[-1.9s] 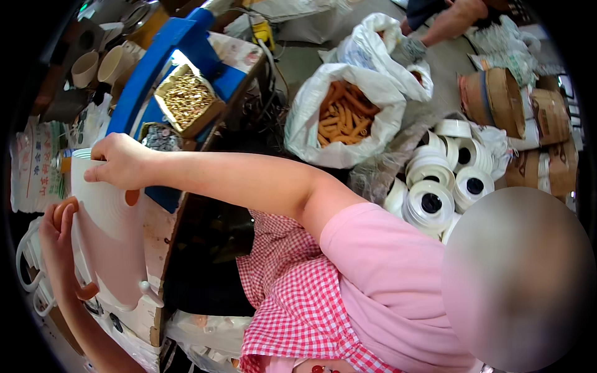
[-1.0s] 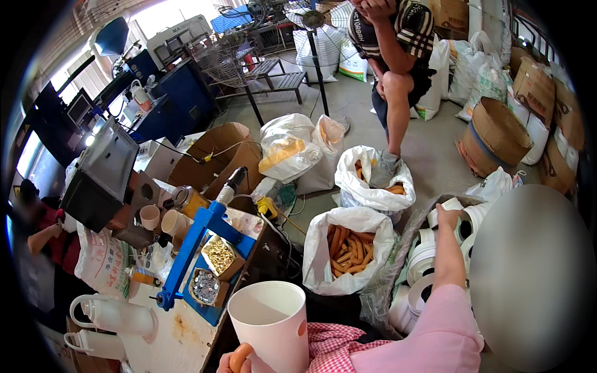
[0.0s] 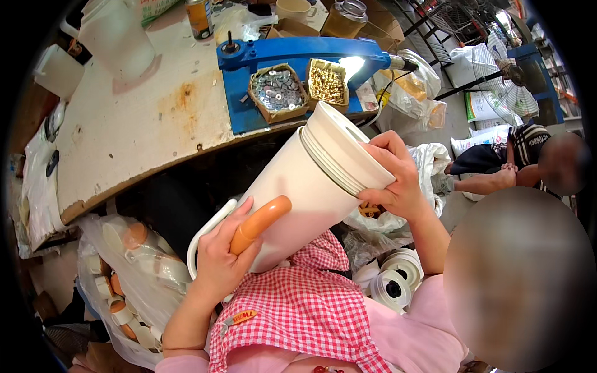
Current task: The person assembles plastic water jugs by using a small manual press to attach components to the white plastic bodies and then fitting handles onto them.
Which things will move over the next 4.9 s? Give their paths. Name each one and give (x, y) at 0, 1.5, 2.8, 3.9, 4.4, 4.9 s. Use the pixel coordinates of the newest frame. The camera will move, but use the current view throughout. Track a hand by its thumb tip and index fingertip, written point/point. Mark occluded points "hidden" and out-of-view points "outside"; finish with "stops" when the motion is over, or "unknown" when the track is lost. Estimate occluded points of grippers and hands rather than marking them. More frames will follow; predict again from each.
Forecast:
white plastic jug with orange handle: (285, 205) (45, 168) (50, 155) stops
white plastic jug body: (117, 39) (117, 39) (147, 170) (245, 215) (246, 209) (234, 219)
round white jug base: (349, 149) (89, 141) hidden (75, 169) stops
left hand: (259, 239)/(253, 216) (35, 186)/(34, 182) (31, 235)/(29, 229) (180, 213)/(167, 195) (182, 208)/(169, 194) (188, 199)/(173, 184)
right hand: (356, 198)/(360, 145) (352, 124)/(326, 135) (255, 169)/(245, 160) (320, 87)/(321, 88) (317, 82)/(320, 80) (332, 71)/(331, 67)

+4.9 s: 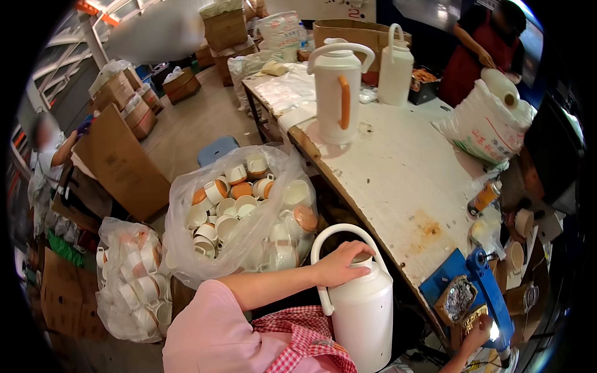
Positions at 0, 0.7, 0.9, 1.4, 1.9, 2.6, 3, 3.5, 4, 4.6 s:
white plastic jug body: (362, 312) (355, 305) (366, 311) (387, 301) (390, 301) (374, 313) (378, 313) (390, 307) (393, 307) (401, 231)
small silver washer: hidden hidden hidden hidden hidden hidden (455, 295) (486, 287) (493, 249) (491, 251)
left hand: (368, 272)/(373, 254) (374, 278)/(378, 260) (372, 291)/(383, 273) (360, 269)/(371, 251) (363, 268)/(374, 250) (365, 265)/(370, 251) (365, 266)/(372, 252) (368, 266)/(378, 254) (367, 267)/(379, 255) (325, 163)/(327, 164)
right hand: (480, 320)/(482, 317) (475, 338)/(478, 335) (467, 360)/(473, 350) (498, 255)/(498, 255) (492, 254)/(492, 256) (456, 293)/(459, 291) (456, 298)/(458, 299) (484, 291)/(487, 286) (495, 258)/(495, 255) (452, 277)/(453, 270)

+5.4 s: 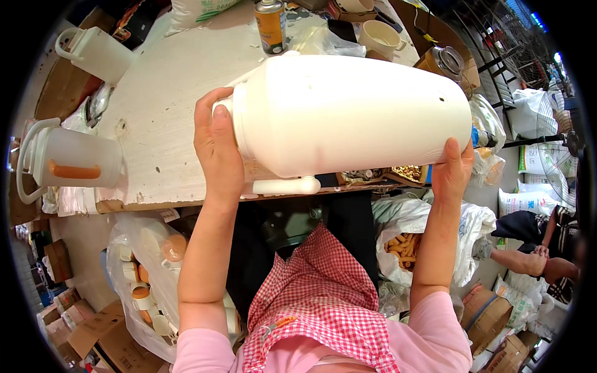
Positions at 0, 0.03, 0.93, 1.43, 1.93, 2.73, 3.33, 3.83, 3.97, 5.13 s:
white plastic jug body: (347, 115) (348, 117) (355, 116) (380, 132) (329, 94) (318, 78) (374, 113) (344, 117) (399, 128) (364, 138)
curved orange handle: hidden hidden hidden hidden (414, 253) (441, 253) (382, 279) (349, 291) (354, 286) (441, 134)
left hand: (216, 108)/(229, 92) (221, 108)/(234, 93) (237, 103)/(250, 89) (275, 85)/(274, 54) (280, 57)/(277, 37) (267, 50)/(267, 33) (322, 91)/(314, 58) (329, 105)/(315, 72) (392, 107)/(382, 63) (357, 110)/(343, 69)
right hand: (451, 139)/(449, 122) (451, 141)/(450, 123) (456, 144)/(456, 125) (442, 137)/(442, 126) (418, 239)/(416, 239) (446, 245)/(448, 245) (396, 262)/(406, 243) (353, 296)/(349, 285) (370, 285)/(364, 269) (351, 49)/(364, 64)

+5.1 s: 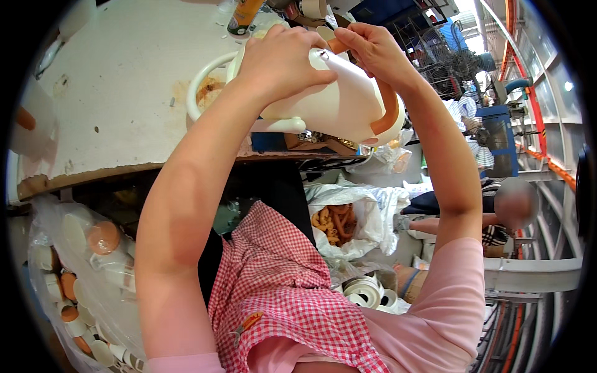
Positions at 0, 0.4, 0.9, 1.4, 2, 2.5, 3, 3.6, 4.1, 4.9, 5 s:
white plastic jug body: (326, 98) (323, 96) (327, 93) (293, 85) (296, 63) (332, 93) (338, 91) (173, 154) (195, 191) (205, 175) (201, 170)
curved orange handle: (387, 96) (379, 88) (364, 75) hidden hidden (373, 58) (367, 44) (137, 102) (179, 142) (158, 154) (151, 150)
left hand: (328, 75)/(319, 47) (327, 71)/(317, 45) (326, 77)/(316, 51) (313, 73)/(312, 53) (341, 71)/(329, 42) (349, 62)/(348, 55) (354, 41)/(331, 32) (104, 140)/(91, 143) (174, 166)/(149, 162) (140, 185)/(114, 179) (133, 183)/(109, 176)
right hand: (339, 33)/(336, 46) (334, 31)/(339, 51) (320, 42)/(339, 45) (303, 41)/(316, 34) (374, 34)/(362, 37) (380, 84)/(367, 81) (397, 95)/(388, 92) (331, 123)/(336, 126) (344, 126)/(344, 122) (317, 54)/(310, 53) (315, 55)/(308, 54)

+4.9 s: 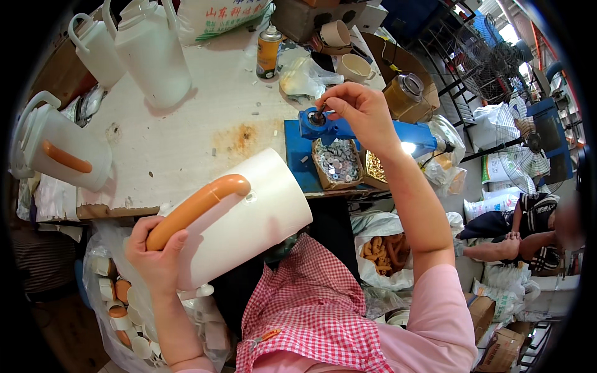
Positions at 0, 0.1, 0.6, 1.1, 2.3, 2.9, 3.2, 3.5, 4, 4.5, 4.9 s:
white plastic jug body: (238, 222) (235, 217) (228, 198) (297, 121) (277, 141) (291, 137) (291, 139) (291, 137) (293, 136) (267, 144) (214, 153)
curved orange handle: (198, 205) (193, 202) (173, 173) (269, 70) (250, 82) (284, 78) (288, 81) (292, 82) (292, 82) (243, 82) (148, 126)
left hand: (184, 229)/(164, 223) (179, 227)/(160, 220) (152, 203)/(138, 199) (247, 82)/(225, 79) (304, 78)/(286, 77) (316, 88)/(298, 83) (317, 93)/(293, 84) (311, 96)/(290, 84) (310, 96)/(290, 86) (293, 78)/(282, 75) (207, 118)/(205, 111)
right hand: (328, 99)/(322, 99) (327, 100)/(321, 101) (323, 139)/(308, 141) (358, 121)/(337, 112) (338, 113)/(320, 113) (334, 114)/(317, 110) (333, 113)/(316, 109) (335, 114)/(317, 111) (335, 114)/(317, 112) (314, 110)/(308, 108) (384, 206)/(384, 197)

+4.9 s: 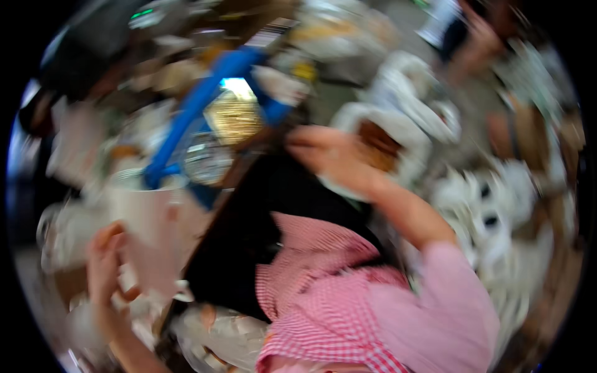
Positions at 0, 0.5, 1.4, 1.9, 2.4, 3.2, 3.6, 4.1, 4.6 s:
white plastic jug body: (147, 238) (267, 269) (259, 243) (251, 243) (261, 245) (273, 228) (278, 229) (242, 270) (128, 290)
curved orange handle: (110, 261) (259, 270) (251, 244) (246, 257) (255, 253) (260, 257) (270, 255) (230, 286) (130, 295)
round white jug base: hidden hidden hidden (329, 176) (330, 123) (266, 171) (272, 175) (256, 187) (158, 279)
left hand: (125, 231)/(125, 226) (267, 270)/(261, 258) (260, 251)/(242, 232) (259, 269)/(237, 253) (270, 266)/(246, 245) (273, 272)/(256, 253) (281, 274)/(259, 251) (236, 302)/(215, 284) (149, 291)/(147, 290)
right hand: (299, 144)/(295, 135) (417, 168)/(418, 154) (436, 166)/(436, 138) (334, 177)/(332, 161) (331, 131)/(331, 110) (300, 201)/(272, 166) (291, 201)/(279, 173) (277, 113)/(262, 131) (282, 154)/(277, 166)

